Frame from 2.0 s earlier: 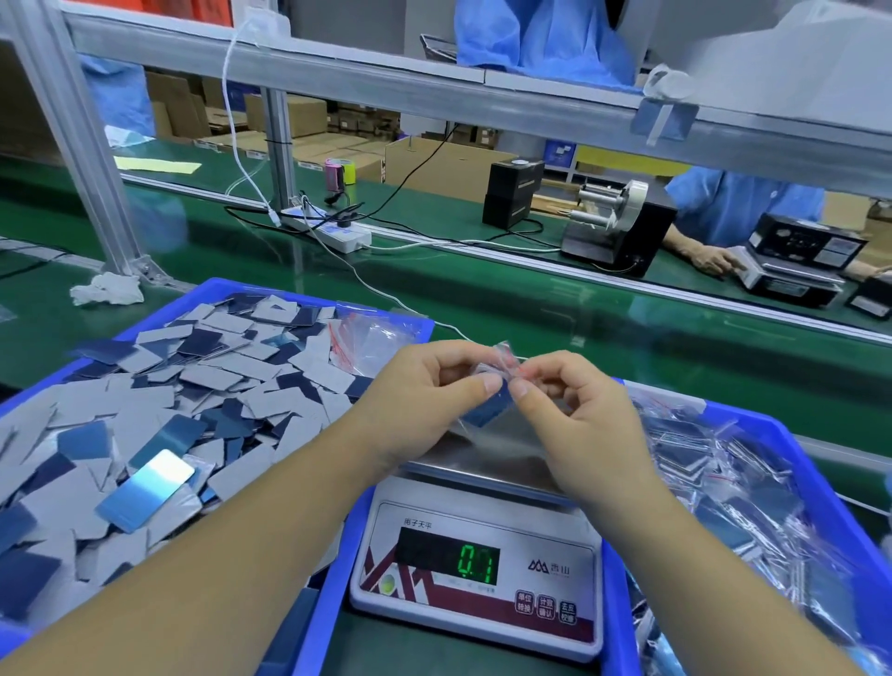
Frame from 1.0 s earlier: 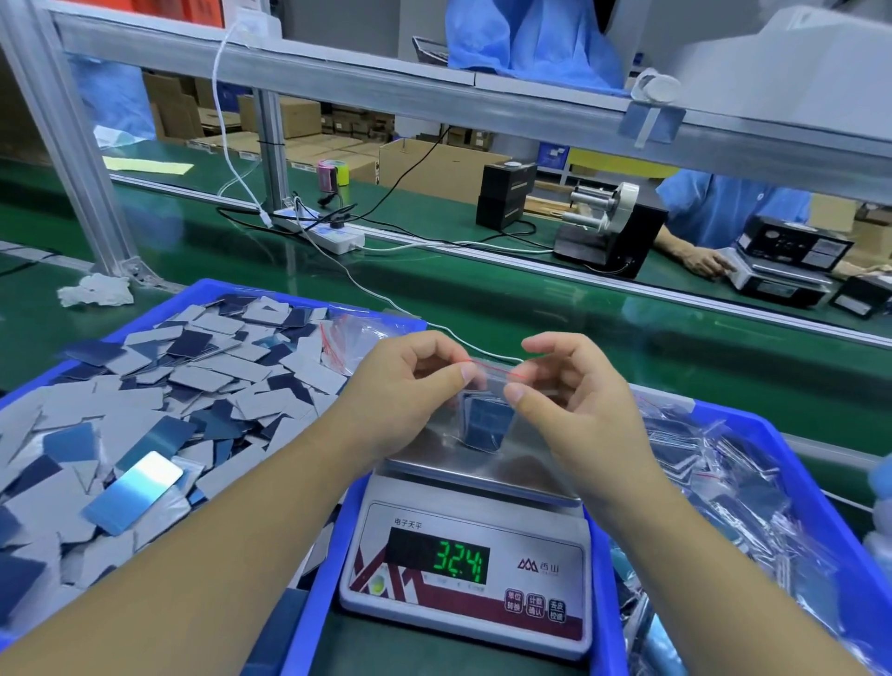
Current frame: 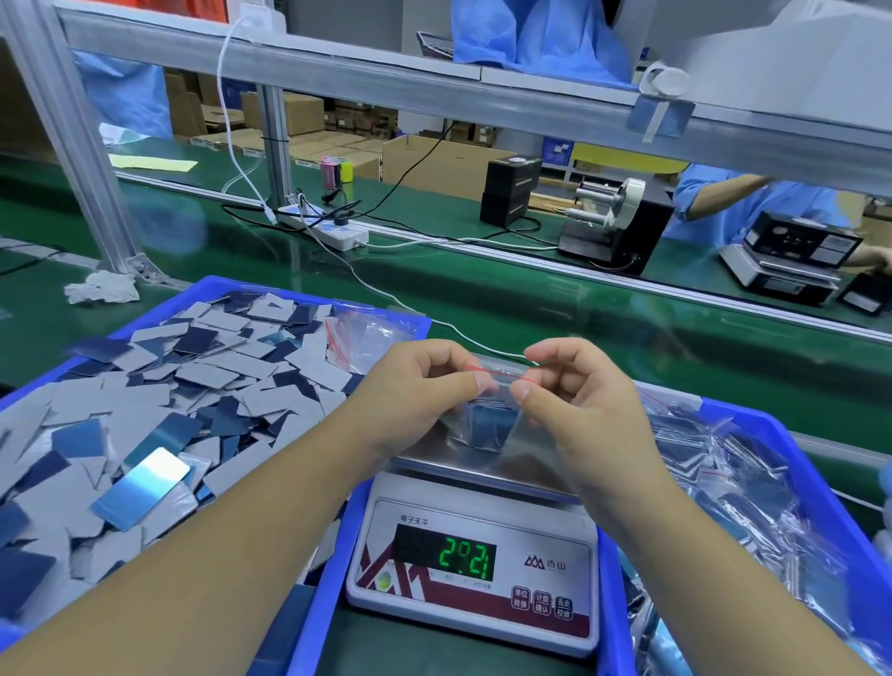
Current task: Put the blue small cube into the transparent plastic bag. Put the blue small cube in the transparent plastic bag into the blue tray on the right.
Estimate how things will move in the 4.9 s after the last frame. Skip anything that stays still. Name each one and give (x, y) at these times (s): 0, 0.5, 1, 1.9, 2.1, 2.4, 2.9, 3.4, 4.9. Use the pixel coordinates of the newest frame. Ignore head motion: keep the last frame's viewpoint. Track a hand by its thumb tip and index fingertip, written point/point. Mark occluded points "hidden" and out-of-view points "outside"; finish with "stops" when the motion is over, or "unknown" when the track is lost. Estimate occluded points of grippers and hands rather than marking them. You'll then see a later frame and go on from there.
clear zip bag of blue plates: (489, 415) (491, 423) (499, 424) (500, 433) (500, 434) (506, 427) (535, 410) hidden hidden
left hand: (496, 378)/(493, 384) (497, 391)/(494, 397) (499, 383)/(495, 385) (451, 346)/(453, 327) (456, 354)/(462, 336) (454, 360)/(465, 342) (457, 376)/(478, 365) (462, 380)/(483, 373) (290, 288)/(316, 325)
right hand: (508, 388)/(520, 357) (501, 397)/(512, 367) (510, 390)/(531, 366) (512, 401)/(517, 395) (492, 412)/(508, 383) (476, 450)/(498, 369) (514, 426)/(511, 375) (675, 384)/(701, 419) (244, 434)/(304, 394)

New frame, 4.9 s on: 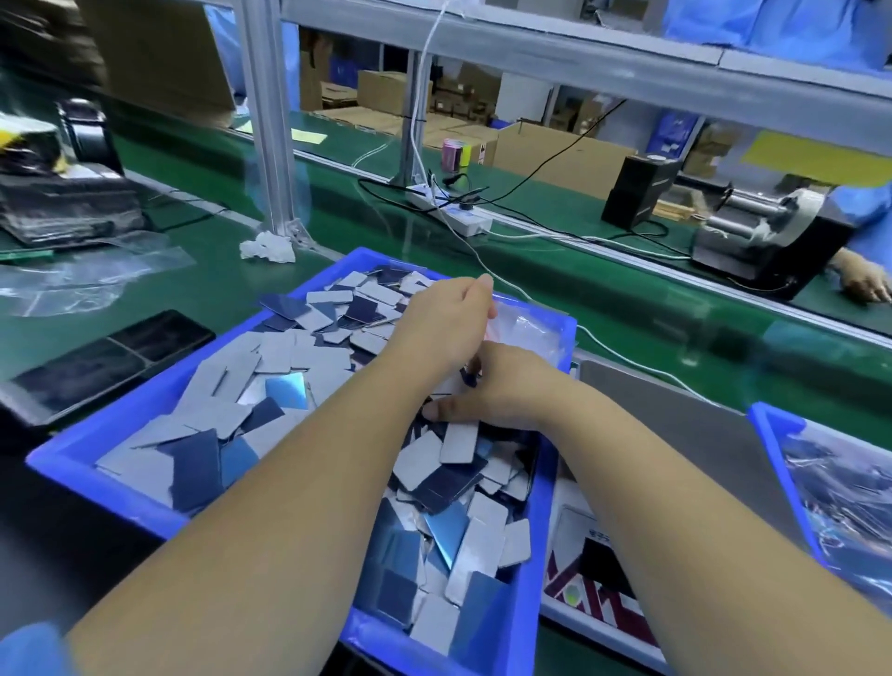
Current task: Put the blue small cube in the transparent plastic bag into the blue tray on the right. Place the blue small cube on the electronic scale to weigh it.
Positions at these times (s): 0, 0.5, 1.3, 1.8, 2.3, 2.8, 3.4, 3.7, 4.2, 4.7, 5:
bunch of blue and white plates: hidden (465, 401) (529, 384) (686, 441) (681, 448) (708, 449) stops
single blue plate: hidden hidden hidden hidden hidden hidden (523, 408) (520, 372) (663, 414) (706, 440) (706, 440)
left hand: (478, 272)/(492, 313) (480, 270)/(490, 312) (519, 276)/(523, 317) (631, 363)/(627, 375) (661, 386)/(671, 389) (612, 360)/(626, 373) (531, 434)/(512, 411) (513, 367)/(516, 363) (675, 417)/(698, 396) (677, 392)/(686, 375) (662, 392)/(682, 383)
right hand: (420, 411)/(464, 379) (423, 419)/(463, 396) (514, 351)/(552, 351) (703, 389)/(716, 391) (656, 400)/(673, 384) (738, 404)/(751, 415) (717, 421)/(729, 442) (735, 414)/(741, 433) (728, 400)/(729, 388) (742, 413)/(743, 419) (743, 422)/(748, 423)

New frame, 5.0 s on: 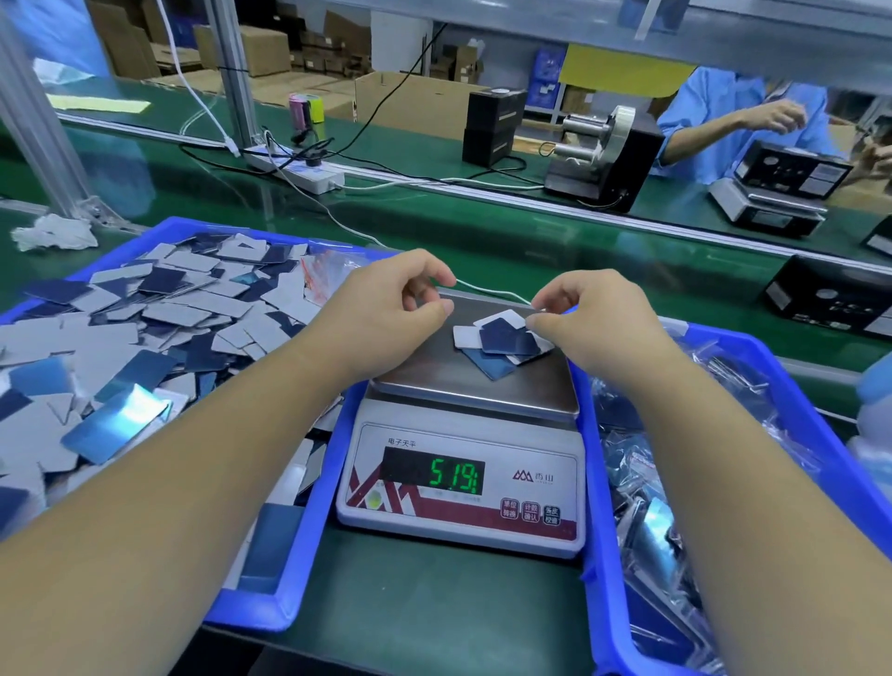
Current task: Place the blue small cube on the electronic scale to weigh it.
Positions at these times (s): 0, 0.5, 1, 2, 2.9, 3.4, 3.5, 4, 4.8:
bunch of blue and white plates: (500, 344) (500, 344) (501, 345) (508, 315) (496, 323) (499, 310) (499, 312) (494, 321) (496, 321)
left hand: (447, 300)/(457, 287) (441, 309)/(456, 316) (496, 340)/(476, 294) (497, 348)/(494, 301) (474, 301)/(488, 297) (458, 302)/(455, 305) (453, 312)/(452, 313) (463, 322)/(461, 323) (466, 333)/(494, 311)
right hand: (531, 314)/(534, 314) (517, 312)/(537, 299) (496, 340)/(536, 340) (504, 325)/(519, 319) (500, 337)/(492, 306) (515, 324)/(514, 310) (516, 323)/(514, 306) (514, 332)/(502, 314) (503, 334)/(499, 308)

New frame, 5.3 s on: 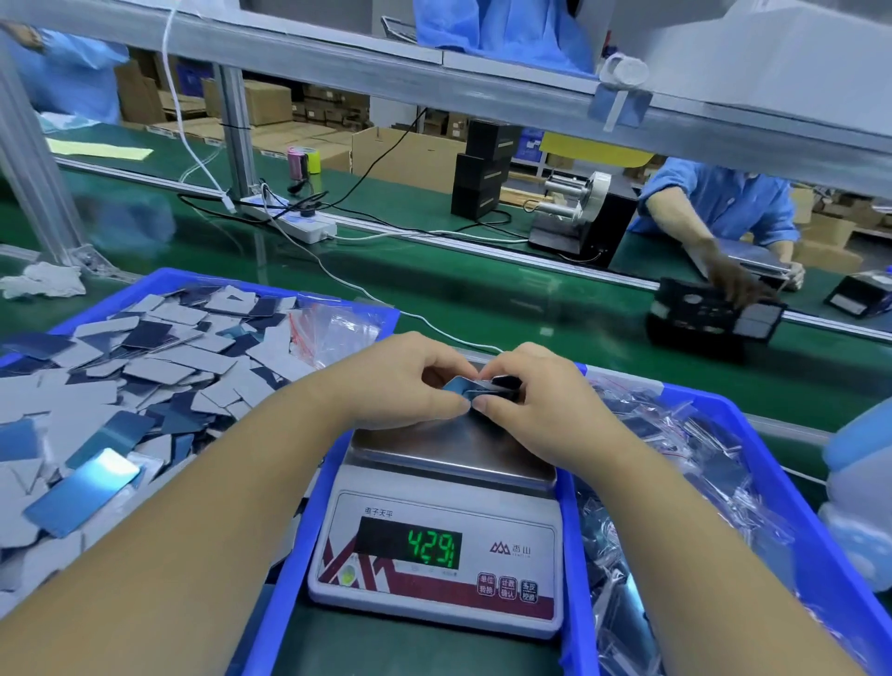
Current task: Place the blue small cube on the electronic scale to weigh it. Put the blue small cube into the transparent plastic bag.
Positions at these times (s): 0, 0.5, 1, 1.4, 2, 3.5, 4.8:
bunch of blue and white plates: (477, 389) (483, 393) (484, 390) (480, 392) (489, 391) (477, 374) (507, 315)
clear zip bag: hidden hidden hidden hidden hidden (355, 302) (417, 296)
left hand: (468, 400)/(493, 387) (483, 398)/(486, 382) (478, 401)/(487, 361) (475, 391)/(470, 381) (478, 401)/(513, 340) (355, 276)/(367, 276) (472, 330)/(451, 355)
right hand: (474, 397)/(470, 380) (498, 367)/(483, 371) (500, 352)/(511, 389) (475, 409)/(476, 393) (484, 401)/(453, 381) (487, 382)/(466, 373) (499, 331)/(497, 298)

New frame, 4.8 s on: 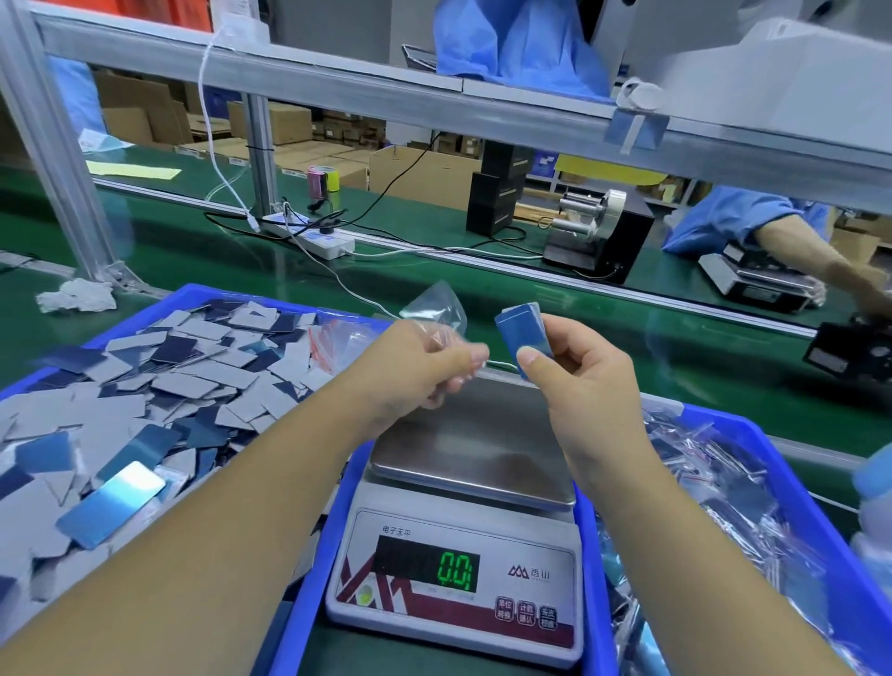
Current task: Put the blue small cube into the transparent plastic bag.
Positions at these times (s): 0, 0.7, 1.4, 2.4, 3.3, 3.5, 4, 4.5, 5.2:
bunch of blue and white plates: (525, 336) (510, 355) (503, 362) (507, 375) (479, 343) (481, 348) (477, 335) (451, 345) (480, 415)
clear zip bag: (436, 316) (430, 331) (435, 324) (456, 340) (455, 326) (460, 330) (463, 326) (457, 335) (480, 405)
left hand: (490, 349)/(469, 374) (469, 322)/(453, 364) (460, 305)/(443, 347) (502, 362)/(500, 380) (504, 340)/(491, 363) (512, 351)/(495, 364) (527, 359)/(501, 377) (524, 363)/(506, 384) (495, 394)/(505, 370)
right hand: (518, 351)/(516, 319) (506, 368)/(497, 340) (504, 375)/(486, 346) (495, 385)/(505, 348) (502, 362)/(515, 344) (504, 367)/(517, 345) (504, 358)/(518, 343) (495, 340)/(484, 349) (491, 372)/(491, 375)

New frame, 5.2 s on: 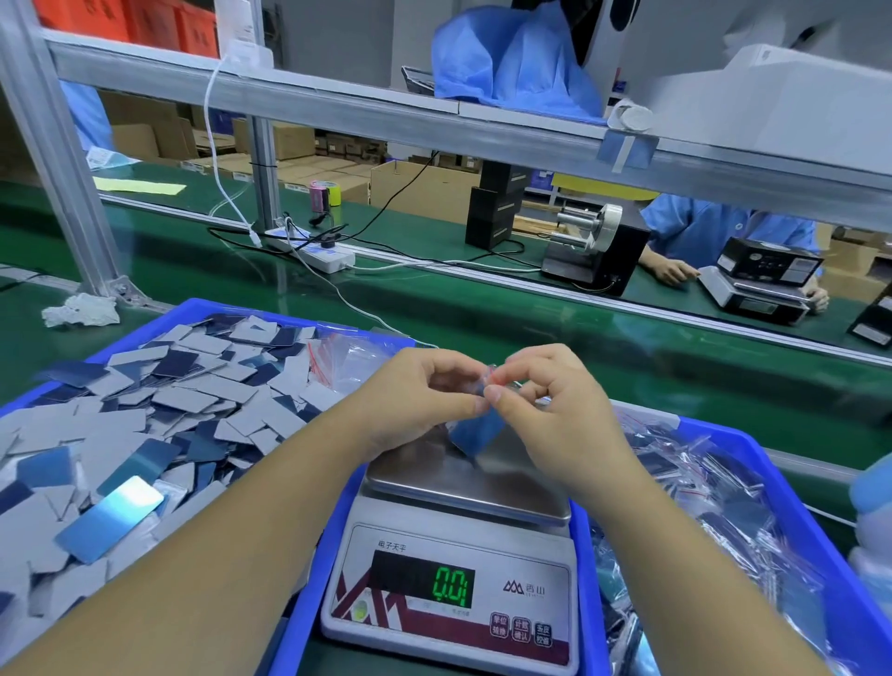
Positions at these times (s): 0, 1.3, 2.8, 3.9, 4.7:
bunch of blue and white plates: (475, 429) (489, 426) (503, 426) hidden hidden
clear zip bag: (475, 420) (486, 416) (499, 415) hidden hidden
left hand: (490, 408)/(500, 384) (483, 387)/(476, 383) (476, 355)/(478, 367) (549, 453)/(554, 464) (321, 349)/(318, 365)
right hand: (486, 386)/(485, 390) (505, 386)/(516, 360) (514, 384)/(532, 367) (635, 427)/(610, 418) (349, 426)/(349, 439)

